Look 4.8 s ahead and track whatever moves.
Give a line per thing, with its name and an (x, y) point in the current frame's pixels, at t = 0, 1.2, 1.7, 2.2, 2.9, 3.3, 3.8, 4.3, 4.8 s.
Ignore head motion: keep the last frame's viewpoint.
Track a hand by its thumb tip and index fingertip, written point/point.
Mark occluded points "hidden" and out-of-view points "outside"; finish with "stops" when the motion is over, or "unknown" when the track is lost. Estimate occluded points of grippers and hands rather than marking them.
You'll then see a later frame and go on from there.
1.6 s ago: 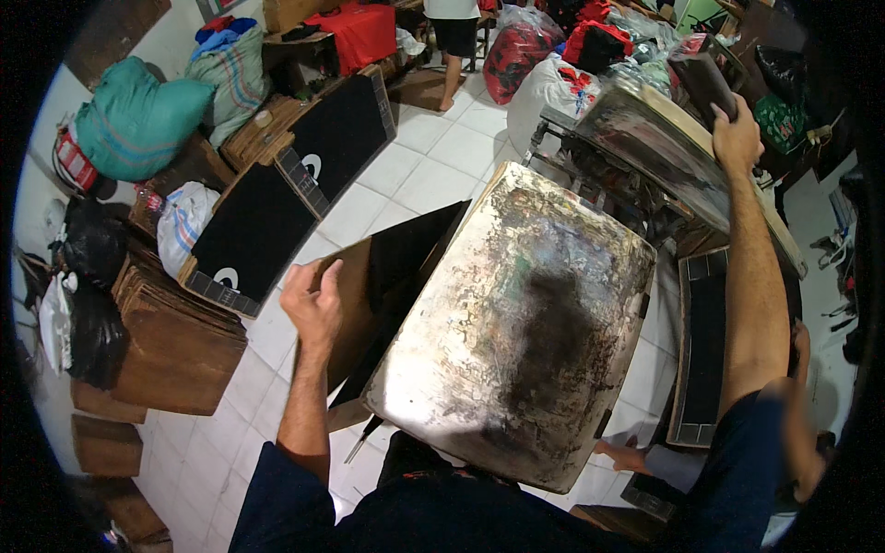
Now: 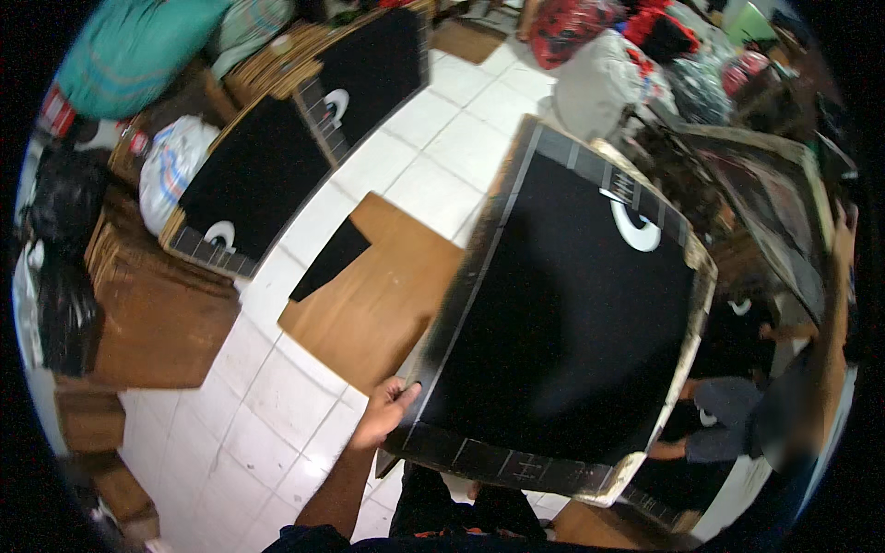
squeegee: hidden hidden (807, 138) (689, 305) (666, 254) (672, 218) (663, 278) (673, 261) (666, 214)
hinged screen printing frame: (761, 214) (793, 200) (792, 209) (696, 292) (667, 287) (660, 287) (662, 291) (672, 288) (668, 284)
board with printed black fabric: (553, 318) (572, 351) (580, 340) (605, 350) stops
left hand: (408, 383)/(414, 395) (418, 399)/(395, 374) (439, 375)/(409, 342) (574, 278)/(583, 290) (578, 348)/(572, 287) (570, 348)/(570, 289) (578, 342)/(565, 279) (588, 340)/(581, 274) (586, 342)/(580, 277)
right hand: (839, 203)/(849, 198) (831, 158)/(839, 153) (820, 170)/(828, 161) (681, 317)/(689, 299) (650, 264)/(665, 250) (662, 225)/(675, 215) (648, 293)/(660, 276) (661, 274)/(672, 257) (661, 221)/(669, 206)

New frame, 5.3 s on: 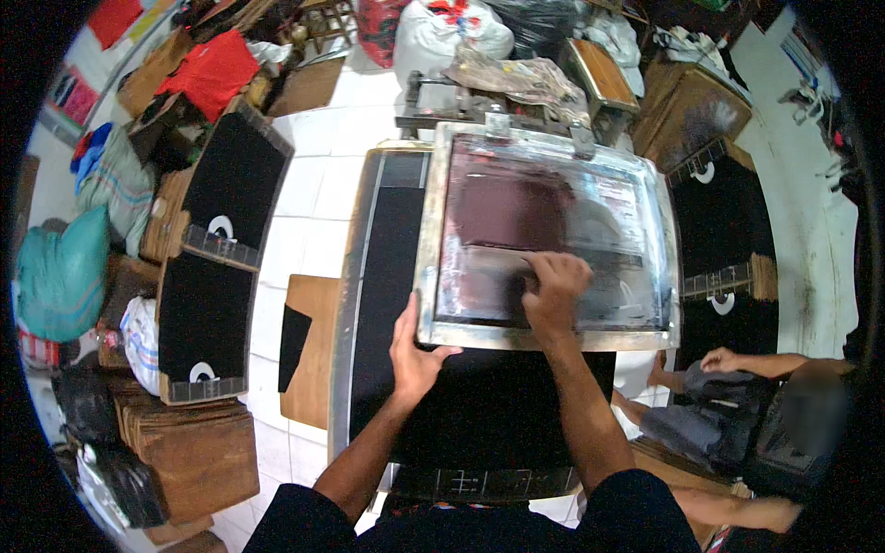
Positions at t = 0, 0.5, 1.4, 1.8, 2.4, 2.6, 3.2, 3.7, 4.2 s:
squeegee: (517, 270) (631, 59) (543, 300) (514, 338) stops
hinged screen printing frame: (546, 238) (611, 132) (573, 227) (548, 251) (555, 256) (556, 254) (547, 260) (541, 240) (541, 240)
black metal support arm: hidden hidden hidden hidden (558, 410) (596, 383) (573, 373) hidden hidden
left hand: (459, 348)/(413, 293) outside (405, 297)/(436, 271) (420, 323)/(433, 324) (453, 348)/(432, 341) (451, 347)/(431, 343) (387, 344)/(416, 327) (402, 359)/(412, 346) (290, 431)/(285, 433)
right hand: (535, 284)/(531, 261) (664, 110)/(676, 70) (547, 309)/(540, 286) (515, 377)/(519, 355) (562, 383)/(552, 383) (643, 358)/(633, 358) (568, 380)/(572, 374) (598, 366)/(610, 353) (353, 510)/(348, 499)

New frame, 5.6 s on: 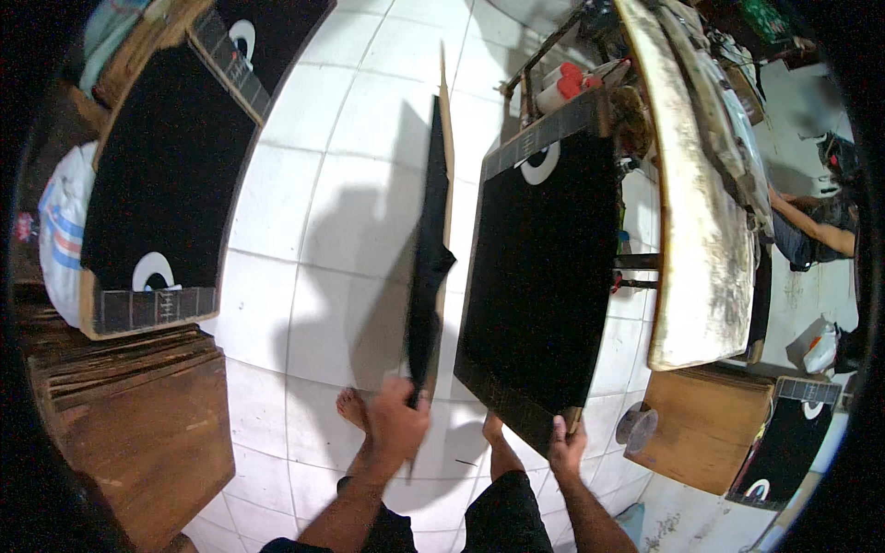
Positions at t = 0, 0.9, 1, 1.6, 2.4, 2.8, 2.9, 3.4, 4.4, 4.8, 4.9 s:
board with printed black fabric: (431, 263) (544, 409) (544, 409) hidden hidden hidden hidden hidden hidden hidden hidden
spray bottle with purple nozzle: hidden hidden hidden hidden hidden (728, 207) (768, 210) (793, 152) (748, 225) (648, 187) (627, 171)
left hand: (420, 394)/(408, 392) (479, 375)/(460, 367) (498, 361)/(474, 353) (674, 198)/(634, 176) (637, 238)/(608, 224) (610, 264)/(586, 257) (626, 249)/(601, 242) (659, 227)/(655, 198) (650, 235)/(633, 216) (644, 218)/(629, 189) (646, 217)/(631, 188)
right hand: (559, 416)/(562, 414) (712, 389)/(697, 392) (736, 357)/(726, 359) (650, 257)/(644, 257) (607, 173)/(608, 162) (726, 200)/(722, 194) (771, 198)/(763, 189) (792, 146)/(786, 147) (747, 211)/(744, 211) (649, 192)/(648, 183) (627, 176)/(627, 167)

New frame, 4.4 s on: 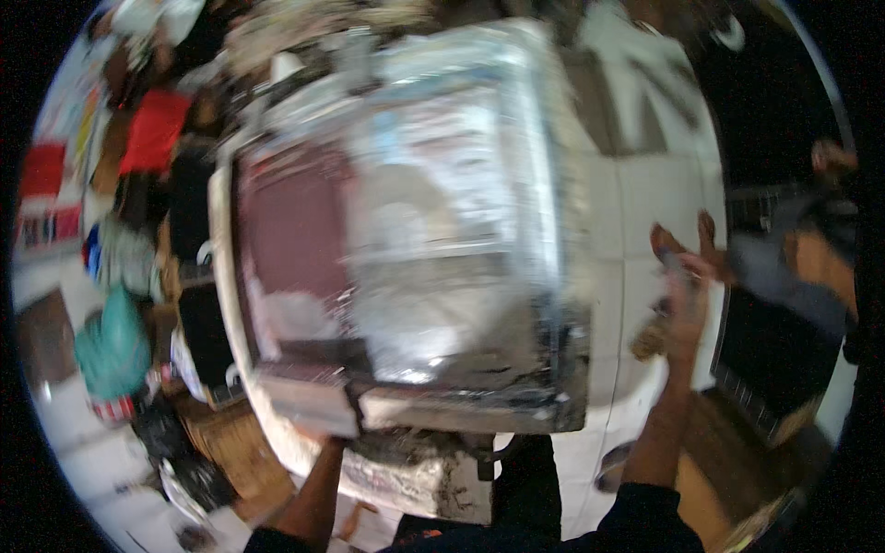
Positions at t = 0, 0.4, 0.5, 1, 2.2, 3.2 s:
squeegee: (311, 398) (311, 398) (311, 398) (311, 398) (83, 349) hidden
hinged screen printing frame: (394, 242) (394, 242) (394, 242) (394, 242) (290, 181) outside
spray bottle with purple nozzle: (664, 311) (473, 261) (447, 247) hidden hidden hidden
left hand: (322, 394)/(289, 390) (303, 388)/(270, 383) (301, 389)/(268, 384) (317, 402)/(284, 398) (262, 352)/(297, 327) (375, 441)/(376, 435)
right hand: (661, 276)/(675, 263) (472, 270)/(478, 253) (446, 255)/(449, 239) (542, 278)/(548, 268) (130, 379)/(88, 352) unknown

